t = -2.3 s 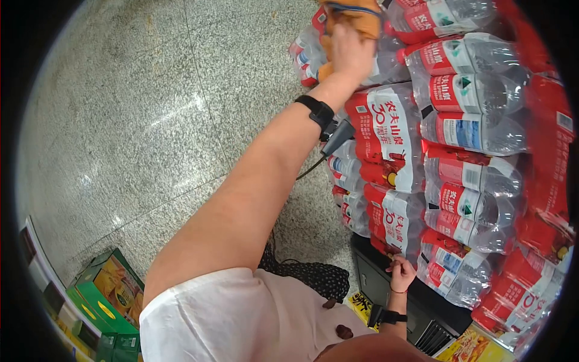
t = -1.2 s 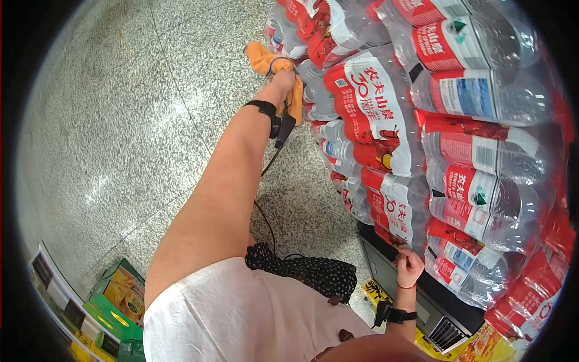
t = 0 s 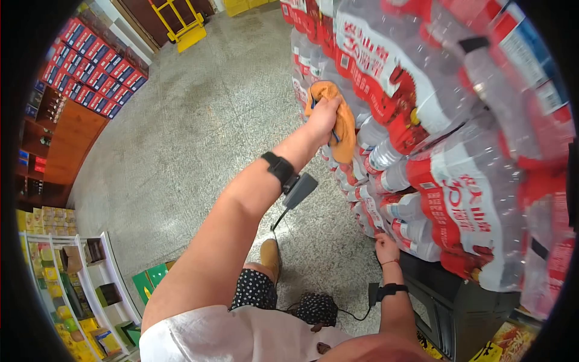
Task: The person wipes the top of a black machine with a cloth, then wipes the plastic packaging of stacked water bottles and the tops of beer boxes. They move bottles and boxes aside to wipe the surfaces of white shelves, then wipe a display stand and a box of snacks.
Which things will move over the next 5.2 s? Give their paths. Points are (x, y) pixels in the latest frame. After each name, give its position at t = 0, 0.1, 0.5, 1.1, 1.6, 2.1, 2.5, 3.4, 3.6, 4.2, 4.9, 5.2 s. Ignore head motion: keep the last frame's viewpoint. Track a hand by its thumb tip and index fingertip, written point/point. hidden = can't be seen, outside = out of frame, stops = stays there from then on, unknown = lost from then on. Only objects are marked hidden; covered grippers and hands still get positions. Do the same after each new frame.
orange cloth with blue trim: (333, 113) (341, 104) outside hidden hidden hidden hidden hidden hidden hidden hidden hidden
left hand: (338, 98)/(343, 101) (342, 85)/(349, 88) outside unknown
right hand: (378, 241)/(378, 238) (375, 245)/(376, 240) (351, 283)/(353, 264) unknown

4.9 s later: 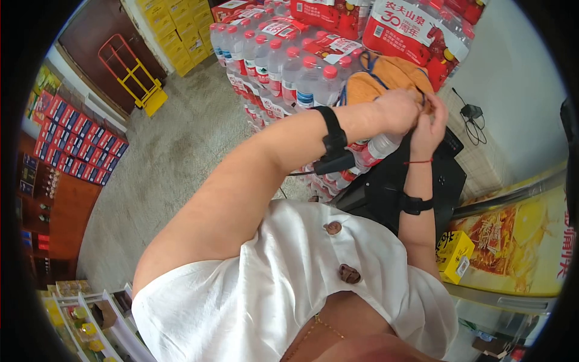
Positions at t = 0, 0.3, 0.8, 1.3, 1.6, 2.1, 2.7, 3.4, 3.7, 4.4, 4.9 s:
orange cloth with blue trim: (389, 81) (390, 77) (381, 89) (383, 87) (376, 91) (335, 101) (269, 68) (268, 66) (231, 42) (170, 63) (199, 26)
left hand: (411, 122)/(412, 115) (380, 88)/(381, 81) (408, 139)/(413, 130) (379, 113)/(386, 97) (356, 117)/(373, 101) (263, 139)/(267, 122) (166, 217)/(168, 211) unknown
right hand: (425, 111)/(428, 96) (403, 97)/(406, 86) (420, 97)/(418, 90) (373, 112)/(387, 77) (353, 123)/(366, 81) (352, 84)/(339, 63) (273, 49)/(269, 40) (275, 41)/(276, 33) (239, 26)/(238, 19) (177, 51)/(175, 48) (200, 21)/(205, 18)

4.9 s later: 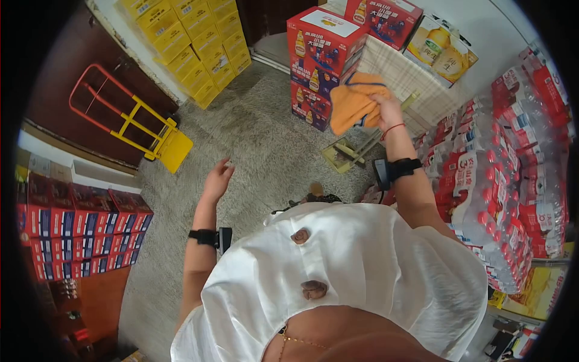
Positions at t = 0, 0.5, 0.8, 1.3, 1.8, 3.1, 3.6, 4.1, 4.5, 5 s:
orange cloth with blue trim: (357, 103) (360, 10) (340, 22) (313, 10) (331, 21) (307, 14) (294, 12) outside outside outside
left hand: (231, 167)/(226, 159) (299, 44)/(300, 32) (312, 32)/(313, 21) (310, 34)/(308, 25) (310, 37)/(311, 26) (255, 28)/(254, 18) (140, 25)/(134, 19) (137, 15)/(131, 9) (140, 13)/(130, 10) (146, 14)/(133, 14)
right hand: (367, 97)/(369, 87) (359, 15)/(366, 5) (330, 32)/(336, 26) (305, 20)/(307, 16) (328, 29)/(331, 22) (305, 22)/(307, 17) (292, 16)/(296, 11) outside outside outside

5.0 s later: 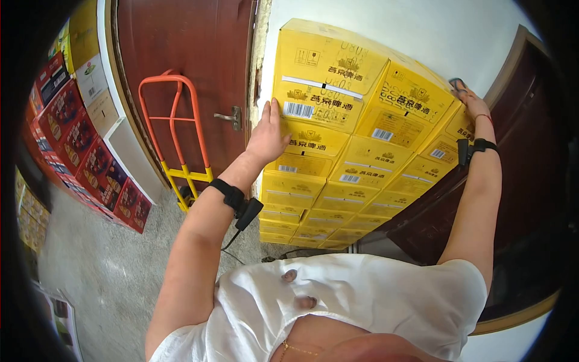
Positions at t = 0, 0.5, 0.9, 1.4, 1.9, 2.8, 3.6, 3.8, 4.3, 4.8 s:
orange cloth with blue trim: (459, 87) (337, 28) (369, 38) (448, 83) (306, 25) (129, 152) (50, 123) (48, 130) (39, 135) (40, 141)
left hand: (288, 135)/(272, 101) (288, 135)/(271, 101) (287, 138)/(270, 102) (280, 143)/(267, 107) (178, 195)/(171, 165) (81, 216)/(74, 204) (55, 225)/(50, 218) (48, 230)/(43, 223) (43, 202)/(41, 193) (42, 182)/(42, 173)
right hand: (463, 100)/(463, 95) (342, 29)/(340, 23) (382, 44)/(377, 43) (455, 84)/(455, 84) (310, 25)/(312, 23) (127, 140)/(127, 137) (49, 121)/(52, 112) (44, 132)/(46, 122) (39, 137)/(38, 129) (43, 147)/(41, 141)

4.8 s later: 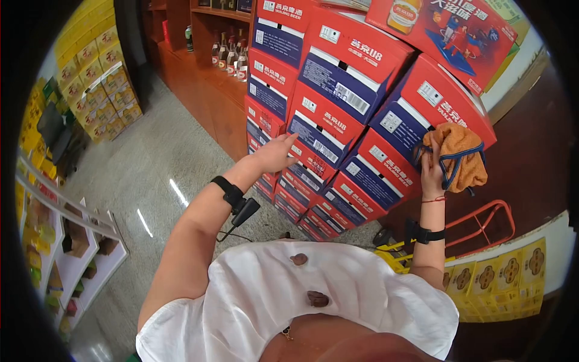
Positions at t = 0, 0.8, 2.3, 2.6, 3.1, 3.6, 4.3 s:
orange cloth with blue trim: (454, 157) (349, 67) (258, 11) (245, 49) (276, 88) (285, 92) (331, 146)
left hand: (294, 161)/(295, 133) (253, 135)/(262, 112) (215, 92)/(222, 75) (214, 92)/(223, 76) (212, 103)/(219, 87) (238, 79)/(244, 59) (260, 73)/(253, 48)
right hand: (425, 151)/(430, 135) (336, 87)/(328, 63) (246, 20)/(248, 2) (244, 66)/(240, 61) (273, 97)/(272, 90) (282, 104)/(279, 95) (315, 142)/(328, 138)

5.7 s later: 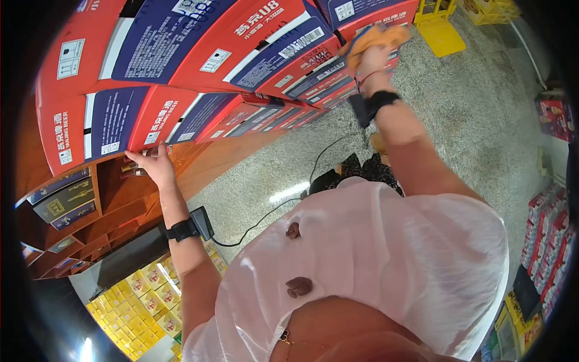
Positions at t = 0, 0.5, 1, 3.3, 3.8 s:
orange cloth with blue trim: (375, 45) (363, 61) (298, 102) (360, 78) (417, 51)
right hand: (373, 43)/(379, 34) (357, 59)/(355, 57) (289, 108)/(289, 102) (346, 81)/(346, 76) (408, 46)/(406, 44)

